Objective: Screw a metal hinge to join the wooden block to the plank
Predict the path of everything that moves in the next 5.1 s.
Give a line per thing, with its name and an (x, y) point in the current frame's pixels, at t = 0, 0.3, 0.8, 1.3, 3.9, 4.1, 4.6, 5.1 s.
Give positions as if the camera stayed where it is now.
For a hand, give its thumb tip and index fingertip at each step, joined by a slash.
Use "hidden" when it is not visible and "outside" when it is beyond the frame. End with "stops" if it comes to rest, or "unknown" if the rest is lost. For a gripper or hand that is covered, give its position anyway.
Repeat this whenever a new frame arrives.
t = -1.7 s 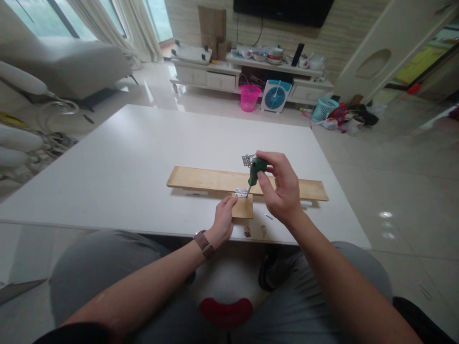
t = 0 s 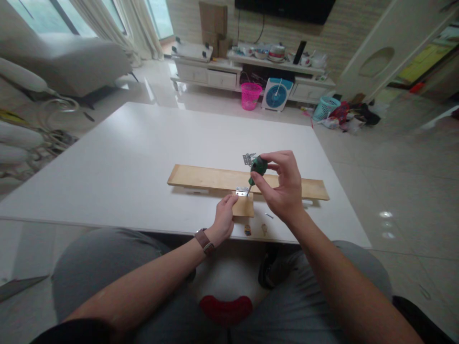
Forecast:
green-handled screwdriver: (256, 172) (255, 172) (258, 174) (257, 172) (283, 189) (279, 191) (273, 191) (283, 187)
small metal screw: (269, 216) (269, 216) (269, 216) (269, 216) (269, 216) (269, 216) (269, 216) (270, 238)
right hand: (255, 174)/(259, 159) (257, 175)/(258, 158) (252, 174)/(263, 162) (254, 173)/(261, 160) (281, 185)/(286, 172) (278, 188)/(279, 176) (272, 188)/(270, 181) (282, 185)/(281, 174)

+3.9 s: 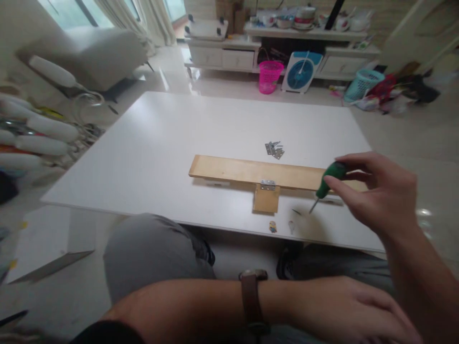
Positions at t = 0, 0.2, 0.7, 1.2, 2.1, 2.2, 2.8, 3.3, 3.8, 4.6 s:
green-handled screwdriver: (327, 183) (320, 186) (313, 186) (328, 182) (378, 176) (379, 177) (380, 175) (387, 162) (356, 162) (354, 150)
small metal screw: (297, 212) (297, 212) (297, 212) (300, 238) (295, 218) (294, 219) (294, 216) (298, 213) (284, 212) (283, 186)
right hand: (324, 178)/(332, 162) (319, 182)/(322, 168) (311, 182)/(309, 173) (327, 178)/(327, 165) (376, 169)/(419, 141) (378, 170)/(422, 141) (378, 167)/(418, 142) (396, 153)/(425, 125) (347, 157)/(379, 125) (343, 151)/(394, 120)

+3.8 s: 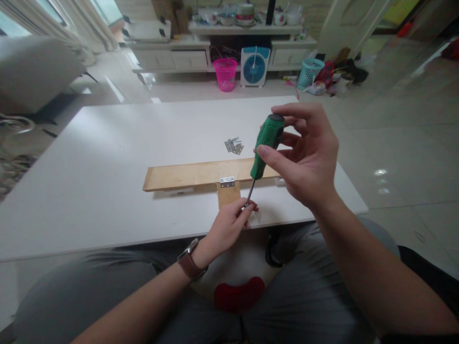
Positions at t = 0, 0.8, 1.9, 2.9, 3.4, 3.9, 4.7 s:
green-handled screwdriver: (264, 151) (255, 141) (247, 148) (242, 152) (238, 153) (215, 150) (216, 146)
small metal screw: (246, 204) (225, 182) (221, 184) (224, 186) stops
left hand: (255, 207)/(257, 209) (219, 193)/(219, 192) (225, 188)/(224, 189) (226, 187)/(226, 190) (227, 189)/(225, 189) stops
right hand: (256, 148)/(270, 116) (250, 143)/(271, 111) (242, 156)/(258, 123) (237, 161)/(249, 128) (234, 164)/(243, 133) (212, 158)/(201, 135) (214, 156)/(202, 129)

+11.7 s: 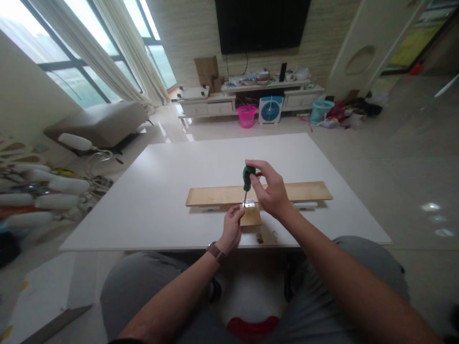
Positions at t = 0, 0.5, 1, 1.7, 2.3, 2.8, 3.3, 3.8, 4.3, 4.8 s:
right hand: (252, 176)/(244, 165) (255, 178)/(251, 165) (255, 174)/(250, 163) (242, 176)/(234, 169) (246, 179)/(235, 169) (243, 180)/(236, 169) (243, 180)/(242, 170) (246, 179)/(240, 169) stops

